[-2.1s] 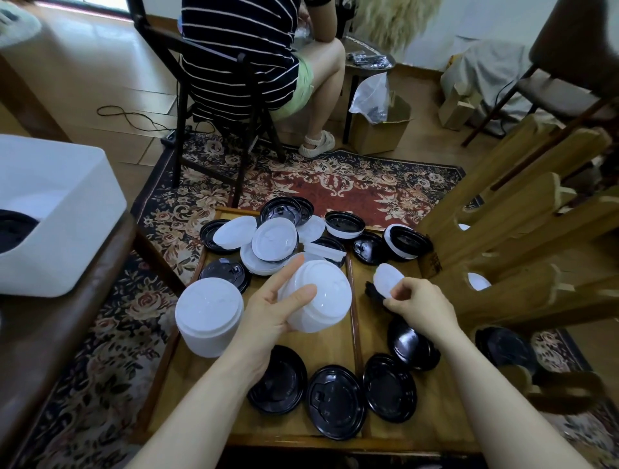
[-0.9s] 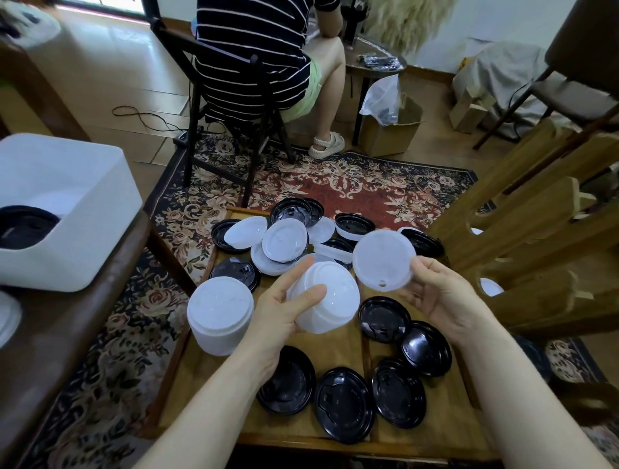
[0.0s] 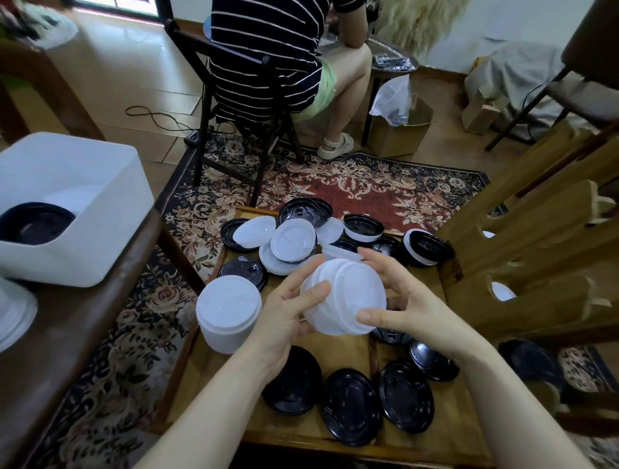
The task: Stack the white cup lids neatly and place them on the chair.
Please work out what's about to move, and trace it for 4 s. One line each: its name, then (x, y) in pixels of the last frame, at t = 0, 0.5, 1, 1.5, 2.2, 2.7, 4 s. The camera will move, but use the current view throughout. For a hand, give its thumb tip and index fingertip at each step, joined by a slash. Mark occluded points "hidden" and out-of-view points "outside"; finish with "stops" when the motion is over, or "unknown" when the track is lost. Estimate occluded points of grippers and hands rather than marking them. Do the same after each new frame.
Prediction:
stack of white cup lids: (327, 300) (324, 298) (332, 300) (337, 303) (291, 279) (231, 253) (234, 290)
stack of white cup lids: (229, 313) (229, 313) (229, 313) (229, 313) (229, 313) (229, 313) (228, 332)
left hand: (332, 287)/(328, 258) (319, 279)/(320, 257) (315, 271)/(328, 255) (336, 288)/(333, 258) (288, 262)/(285, 251) (206, 239)/(213, 230) (236, 339)/(195, 269)
right hand: (358, 318)/(355, 254) (339, 326)/(341, 258) (340, 315)/(343, 254) (341, 320)/(341, 260) (292, 318)/(305, 248) (231, 293)/(272, 198) (229, 326)/(215, 253)

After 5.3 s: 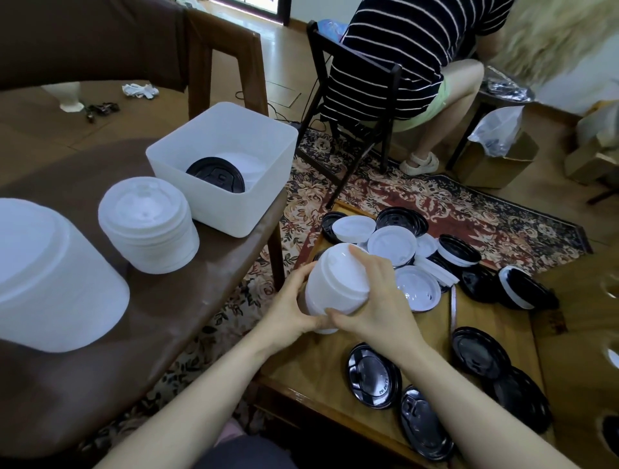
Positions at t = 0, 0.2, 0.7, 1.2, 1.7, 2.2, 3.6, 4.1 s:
stack of white cup lids: (340, 280) (340, 281) (341, 279) (356, 278) (342, 281) (342, 284) (344, 285) (351, 283)
left hand: (342, 319)/(322, 260) (332, 323)/(321, 267) (347, 323)/(321, 273) (340, 322)/(315, 259) (330, 323)/(321, 272) stops
right hand: (329, 312)/(349, 247) (322, 311)/(351, 250) (331, 309)/(354, 246) (351, 311)/(367, 243) (345, 315)/(333, 246) (346, 315)/(335, 248) (340, 319)/(347, 252) (339, 313)/(368, 249)

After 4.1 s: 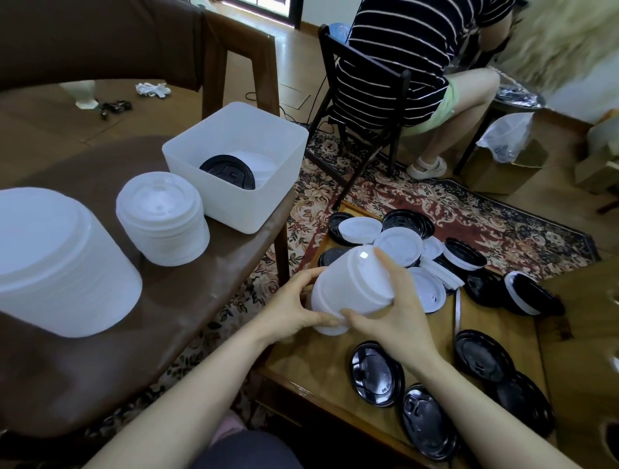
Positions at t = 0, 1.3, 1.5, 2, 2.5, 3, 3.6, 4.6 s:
stack of white cup lids: (356, 282) (349, 284) (350, 285) (350, 284) (348, 287) (345, 274) stops
short stack of white lids: (441, 274) (441, 274) (441, 274) (441, 274) (441, 274) (441, 274) (441, 274) (454, 296)
left hand: (336, 322)/(330, 270) (339, 318)/(330, 268) (339, 319)/(332, 264) (326, 277)/(316, 249) (336, 262)/(335, 256) (338, 250)/(338, 239) (475, 313)/(471, 296) (425, 305)/(430, 296)
right hand: (343, 311)/(373, 249) (348, 317)/(346, 249) (350, 318)/(346, 250) (396, 292)/(392, 270) (381, 292)/(367, 282) (373, 278)/(363, 271) (452, 309)/(457, 287) (448, 317)/(455, 318)

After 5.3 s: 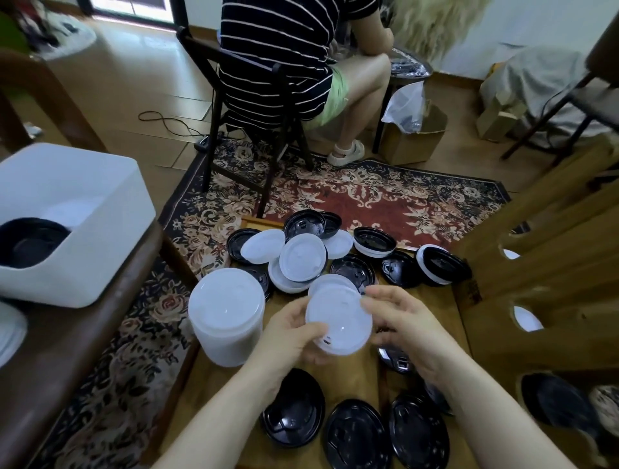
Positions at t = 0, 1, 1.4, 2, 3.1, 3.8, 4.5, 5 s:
short stack of white lids: (339, 320) (312, 333) (327, 337) (331, 328) (337, 325) (341, 327) (328, 340) (331, 344)
white cup lid: (332, 285) (340, 306) (380, 293) (363, 314) (353, 310) hidden hidden hidden
white cup lid: (303, 257) (303, 257) (303, 257) (303, 257) (303, 257) (303, 257) (302, 257) (352, 308)
left hand: (326, 326)/(329, 298) (301, 332)/(301, 310) (319, 323)/(309, 306) (328, 316)/(324, 297) (316, 306)/(324, 291) (325, 312)/(325, 293) (320, 321)/(320, 301) (322, 327)/(325, 308)
right hand: (361, 301)/(359, 294) (355, 344)/(354, 339) (399, 295)/(397, 296) (382, 295)/(370, 292) (345, 337)/(356, 278) (326, 355)/(348, 300) (327, 283)/(314, 269) (376, 318)/(375, 322)

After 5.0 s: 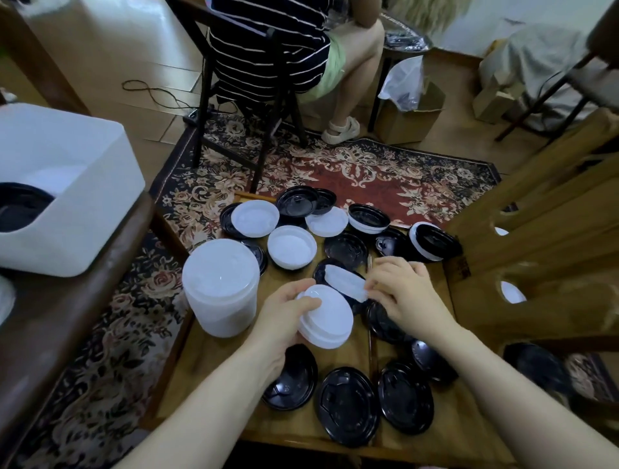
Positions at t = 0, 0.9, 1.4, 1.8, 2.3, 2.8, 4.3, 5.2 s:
short stack of white lids: (325, 316) (319, 302) (331, 309) (341, 298) (340, 297) (342, 300) (324, 316) (324, 306)
white cup lid: (346, 282) (339, 280) (353, 300) (349, 292) hidden hidden hidden hidden
few nested white lids: (292, 247) (292, 247) (292, 247) (292, 247) (292, 247) (292, 247) (311, 252) (362, 286)
left hand: (317, 300)/(320, 281) (320, 278)/(311, 258) (335, 281)/(331, 270) (335, 277)/(336, 267) (336, 283)/(331, 258) (329, 285)/(331, 262) (313, 295)/(320, 280) (332, 278)/(320, 267)
right hand: (369, 292)/(368, 295) (362, 307)/(359, 298) (354, 334)/(350, 266) (325, 312)/(356, 267) (337, 322)/(346, 260) (334, 332)/(348, 266) (333, 255)/(333, 259) (378, 287)/(357, 282)

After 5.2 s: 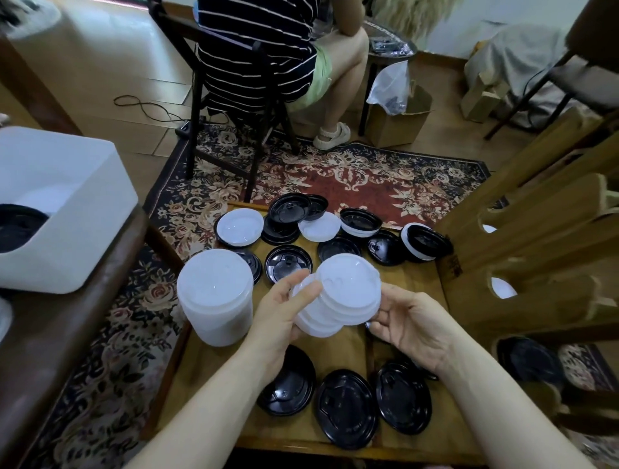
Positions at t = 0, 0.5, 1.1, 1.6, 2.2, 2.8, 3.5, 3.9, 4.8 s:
short stack of white lids: (317, 309) (320, 310) (334, 319) (328, 313) (332, 298) (317, 290) (332, 317) (332, 294) (337, 308)
few nested white lids: (348, 288) (357, 293) (348, 294) (359, 296) (387, 274) (362, 288) (360, 313) (378, 282) (356, 304)
left hand: (324, 282)/(312, 272) (321, 286)/(320, 275) (332, 291)/(336, 284) (322, 283)/(328, 271) (309, 278)/(317, 267) (309, 280)/(304, 257) (334, 297)/(335, 282) (320, 292)/(321, 267) (327, 293)/(332, 267)
right hand: (369, 289)/(349, 285) (369, 291)/(359, 263) (324, 332)/(348, 257) (353, 340)/(354, 252) (372, 314)/(387, 247) (331, 312)/(370, 260) (367, 356)/(339, 275) (350, 320)/(375, 251) (356, 336)/(336, 263)

